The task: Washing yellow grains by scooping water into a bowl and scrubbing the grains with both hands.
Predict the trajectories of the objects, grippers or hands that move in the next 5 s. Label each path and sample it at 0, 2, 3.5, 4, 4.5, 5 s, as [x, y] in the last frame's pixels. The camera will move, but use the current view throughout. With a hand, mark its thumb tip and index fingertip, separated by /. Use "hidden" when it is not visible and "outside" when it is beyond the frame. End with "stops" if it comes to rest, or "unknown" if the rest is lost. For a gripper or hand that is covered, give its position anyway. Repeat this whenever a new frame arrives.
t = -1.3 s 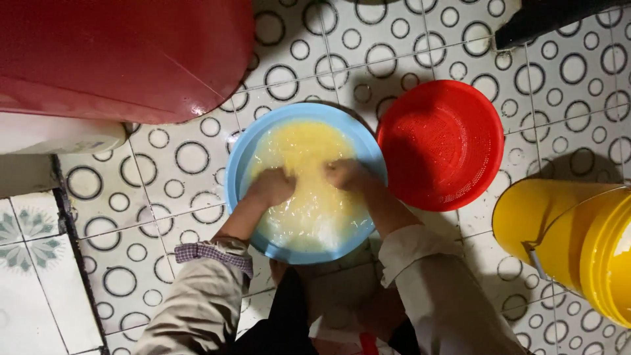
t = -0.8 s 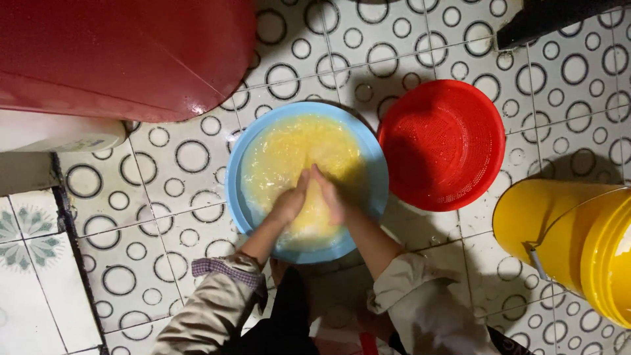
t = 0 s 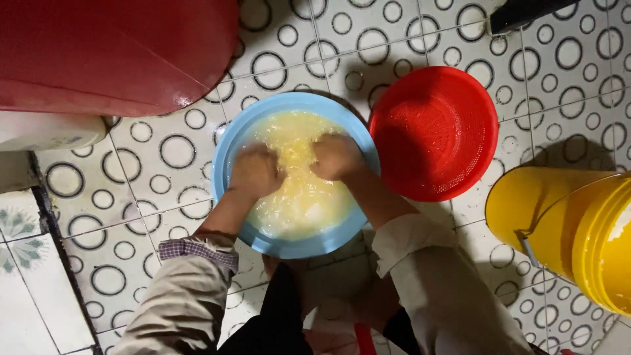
yellow grains: [297, 163] [300, 179] [297, 174] [302, 186] [295, 168] [298, 175]
left hand: [280, 171]/[273, 162] [290, 174]/[282, 189] [289, 179]/[283, 193] [298, 175]/[295, 184] [291, 168]/[285, 155] [286, 175]/[281, 190]
right hand: [311, 164]/[316, 152] [304, 155]/[316, 154] [316, 161]/[316, 170] [310, 167]/[308, 180] [304, 161]/[308, 154] [320, 162]/[318, 157]

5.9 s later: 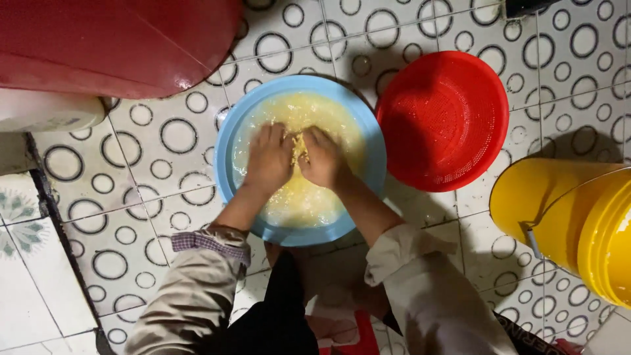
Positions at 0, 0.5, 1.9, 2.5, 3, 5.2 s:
yellow grains: [299, 153] [296, 165] [298, 163] [302, 167] [299, 158] [297, 162]
left hand: [287, 154]/[288, 135] [282, 179]/[277, 185] [284, 159]/[271, 167] [298, 157]/[299, 178] [297, 161]/[295, 150] [291, 162]/[283, 182]
right hand: [304, 158]/[304, 134] [319, 166]/[313, 153] [311, 152]/[322, 157] [309, 145]/[302, 155] [304, 161]/[299, 150] [329, 148]/[319, 152]

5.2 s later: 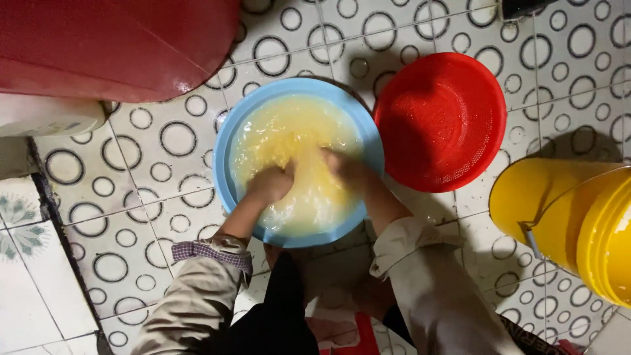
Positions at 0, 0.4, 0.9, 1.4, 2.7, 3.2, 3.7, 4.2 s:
left hand: [294, 164]/[286, 184] [311, 162]/[303, 186] [295, 168]/[296, 159] [303, 169]/[284, 184] [297, 181]/[287, 165] [287, 148]/[291, 164] [294, 166]/[294, 172] [293, 177]/[279, 161]
right hand: [332, 150]/[323, 154] [314, 158]/[305, 165] [308, 158]/[305, 152] [311, 154]/[316, 156] [320, 169]/[339, 163] [316, 145]/[322, 155] [307, 165]/[308, 157] [313, 167]/[320, 152]

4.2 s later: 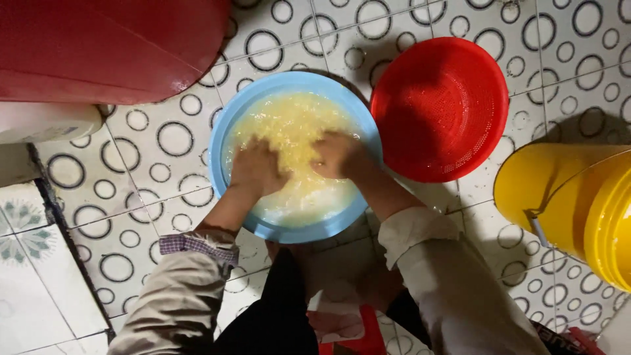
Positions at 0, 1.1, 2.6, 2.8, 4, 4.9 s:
yellow grains: [297, 156] [296, 162] [287, 162] [284, 158] [300, 163] [294, 153]
left hand: [286, 172]/[273, 157] [292, 163]/[283, 153] [269, 150]/[281, 144] [276, 140]/[280, 134] [285, 154]/[294, 161] [292, 159]/[285, 146]
right hand: [306, 162]/[312, 146] [300, 148]/[300, 160] [300, 147]/[299, 130] [292, 142]/[293, 124] [323, 151]/[319, 152] [295, 156]/[301, 150]

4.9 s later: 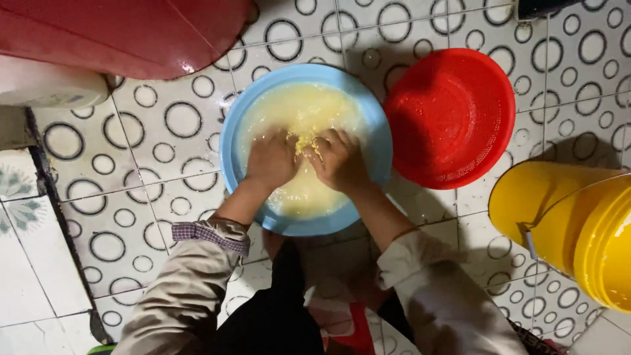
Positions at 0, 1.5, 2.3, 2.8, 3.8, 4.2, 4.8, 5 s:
yellow grains: [305, 148] [305, 151] [302, 153] [309, 157] [309, 147] [306, 151] [324, 163] [317, 168]
left hand: [302, 154]/[295, 140] [302, 136]/[301, 123] [305, 149]/[292, 166] [305, 156]/[304, 135] [312, 152]/[294, 142] [292, 137]/[290, 135] [317, 150]/[327, 130] [323, 155]/[324, 147]
right hand: [307, 151]/[313, 146] [318, 157]/[303, 155] [319, 140]/[320, 145] [310, 146]/[306, 124] [315, 143]/[324, 148] [313, 124]/[315, 127] [313, 168]/[312, 157] [320, 168]/[317, 166]

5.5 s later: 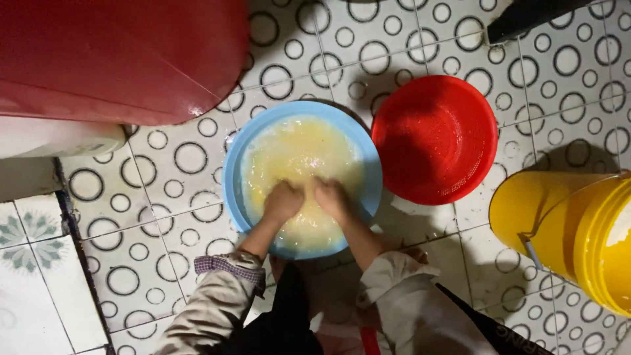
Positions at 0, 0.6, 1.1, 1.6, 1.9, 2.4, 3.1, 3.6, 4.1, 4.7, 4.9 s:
left hand: [300, 189]/[290, 194] [303, 181]/[306, 159] [318, 180]/[311, 159] [296, 199]/[287, 193] [319, 176]/[298, 183] [320, 178]/[319, 158] [289, 173]/[288, 158] [301, 180]/[290, 190] [292, 165]/[297, 162] [299, 175]/[291, 155] [285, 182]/[280, 173]
right hand: [312, 178]/[316, 188] [319, 173]/[332, 173] [319, 183]/[307, 189] [320, 186]/[327, 187] [329, 182]/[320, 174] [325, 195]/[317, 191] [311, 171]/[316, 161] [324, 174]/[313, 180] [330, 172]/[322, 160] [299, 178]/[300, 176] [316, 183]/[318, 178]

